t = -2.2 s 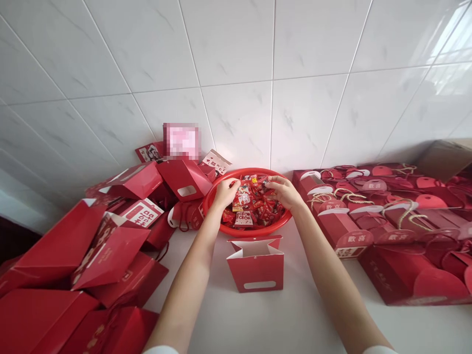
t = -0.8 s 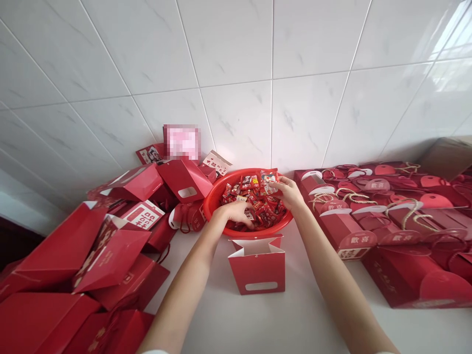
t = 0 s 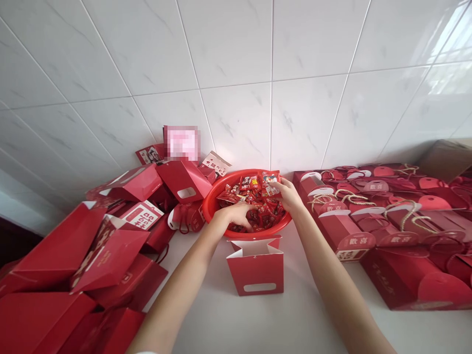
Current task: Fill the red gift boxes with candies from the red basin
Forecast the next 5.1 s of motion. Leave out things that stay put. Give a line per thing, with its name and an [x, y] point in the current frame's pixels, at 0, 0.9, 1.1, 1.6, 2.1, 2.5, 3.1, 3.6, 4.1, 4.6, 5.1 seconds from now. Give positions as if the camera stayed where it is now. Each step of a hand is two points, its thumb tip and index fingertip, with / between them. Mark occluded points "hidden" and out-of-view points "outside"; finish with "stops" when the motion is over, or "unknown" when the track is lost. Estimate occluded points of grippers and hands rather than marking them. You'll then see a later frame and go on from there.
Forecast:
handful of red candy packets with white label: [271, 183] [270, 183] [271, 185] [274, 179] [274, 179] [274, 179] [276, 168] [300, 175] [289, 183] [269, 203] [260, 220]
right hand: [268, 182]/[271, 181] [267, 182]/[268, 181] [266, 179]/[266, 180] [267, 181]/[273, 176] [267, 181]/[273, 176] [267, 182]/[272, 177] [272, 177]/[271, 171] [292, 193]/[293, 183] [282, 202]/[283, 187] [264, 223]/[263, 210] [260, 233]/[269, 228]

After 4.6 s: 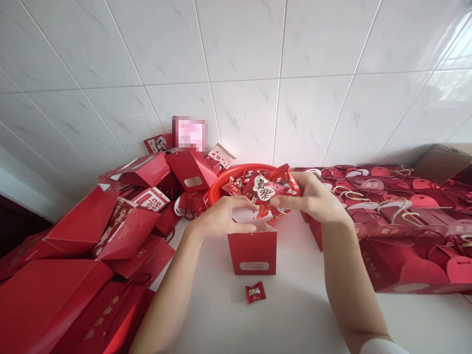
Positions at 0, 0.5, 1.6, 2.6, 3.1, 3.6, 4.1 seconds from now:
red gift box with oval window: [253, 249] [254, 249] [262, 253] [268, 241] [269, 236] [269, 238] [267, 240]
handful of red candy packets with white label: [275, 187] [264, 204] [258, 230] [256, 223] [263, 223] hidden hidden
small red wrapped candy: [255, 292] [255, 292] [255, 292] [255, 292] [249, 304] hidden hidden
left hand: [257, 227]/[259, 211] [253, 233]/[257, 210] [244, 250]/[262, 218] [255, 212]/[264, 219] [258, 214]/[266, 216] [259, 221]/[267, 214] [262, 220]/[265, 212]
right hand: [270, 203]/[268, 194] [264, 216]/[272, 212] [262, 234]/[267, 238] [262, 239]/[259, 238] [248, 306]/[244, 300] [271, 205]/[274, 207] [276, 226]/[265, 222]

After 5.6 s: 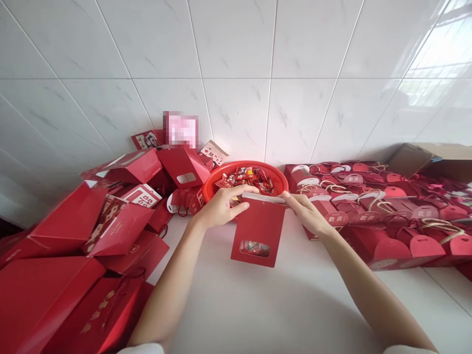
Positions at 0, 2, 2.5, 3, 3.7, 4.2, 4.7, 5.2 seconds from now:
red and cream gift box with cartoon couple: [118, 227] [118, 227] [118, 227] [118, 227] [141, 219] [241, 209] [244, 239] [245, 242]
left hand: [248, 204]/[258, 193] [255, 210]/[253, 209] [252, 210]/[252, 211] [260, 220]/[267, 214] [249, 303]/[270, 273] [211, 187]/[209, 177] [242, 210]/[224, 216] [246, 208]/[226, 216]

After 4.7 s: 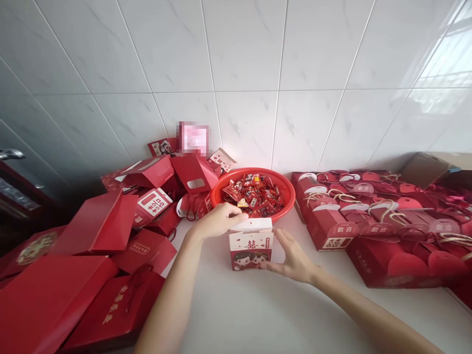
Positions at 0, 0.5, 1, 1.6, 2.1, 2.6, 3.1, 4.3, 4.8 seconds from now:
handful of assorted red wrapped candies: hidden hidden hidden [264, 186] [265, 187] [263, 185] [259, 188] [265, 184] [275, 185]
left hand: [250, 216]/[232, 222] [253, 214]/[234, 222] [251, 198]/[248, 206] [256, 223]/[256, 217] [256, 215]/[262, 212] [258, 194]/[264, 186] [258, 194]/[264, 182] [262, 185]/[259, 182] [260, 193]/[259, 196]
right hand: [263, 261]/[264, 234] [258, 201]/[264, 191] [261, 211]/[258, 198] [263, 194]/[259, 186] [258, 192]/[262, 188] [260, 180]/[260, 183] [258, 194]/[256, 185] [259, 179]/[262, 181] [270, 174]/[272, 176]

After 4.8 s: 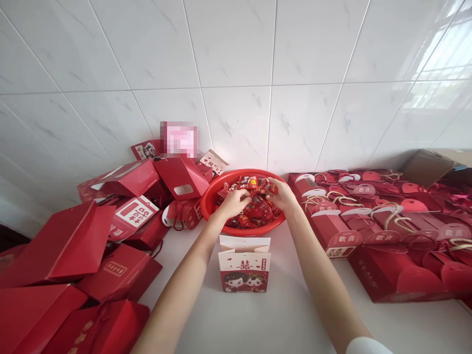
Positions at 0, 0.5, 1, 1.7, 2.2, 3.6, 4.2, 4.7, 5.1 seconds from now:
handful of assorted red wrapped candies: [270, 190] [273, 189] [272, 188] [273, 187] [275, 188] [275, 187] [273, 186] [272, 181] [284, 181]
red and white snack packet: hidden hidden hidden hidden hidden hidden [243, 179] [258, 181] [264, 185]
left hand: [254, 199]/[253, 202] [248, 204]/[256, 200] [250, 204]/[254, 202] [253, 196]/[254, 193] [260, 206]/[259, 203] [234, 185]/[231, 184] [240, 181]/[238, 178] [240, 195]/[251, 195] [233, 202]/[235, 191]
right hand: [265, 178]/[267, 180] [280, 173]/[266, 180] [276, 175]/[268, 180] [270, 175]/[274, 181] [274, 174]/[277, 178] [275, 173]/[280, 181] [270, 174]/[275, 180] [266, 171]/[272, 179] [272, 174]/[280, 183]

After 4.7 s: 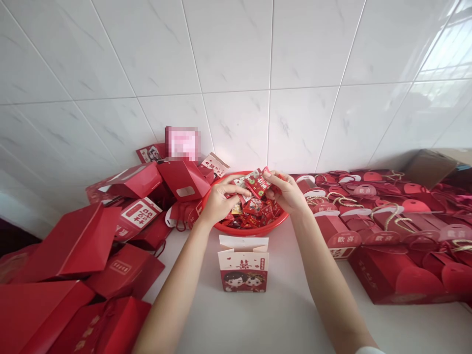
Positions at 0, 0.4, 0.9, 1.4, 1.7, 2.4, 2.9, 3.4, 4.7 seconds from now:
handful of assorted red wrapped candies: [268, 183] [280, 183] [271, 182] [274, 180] [276, 180] [276, 182] [276, 181] [276, 182] [265, 188]
red and white snack packet: [255, 183] [261, 186] [260, 202] stops
left hand: [238, 197]/[249, 196] [232, 204]/[233, 193] [235, 220]/[237, 213] [239, 236]/[241, 228] [237, 233]/[243, 229] [245, 225]/[249, 217] [246, 226]/[246, 228] [255, 206]/[255, 198] [254, 193]/[252, 187]
right hand: [263, 172]/[269, 181] [268, 176]/[276, 184] [261, 180]/[270, 187] [263, 179]/[272, 185] [264, 180]/[274, 186] [263, 180]/[270, 186] [262, 181]/[269, 186] [262, 181]/[270, 187] [259, 176]/[260, 188]

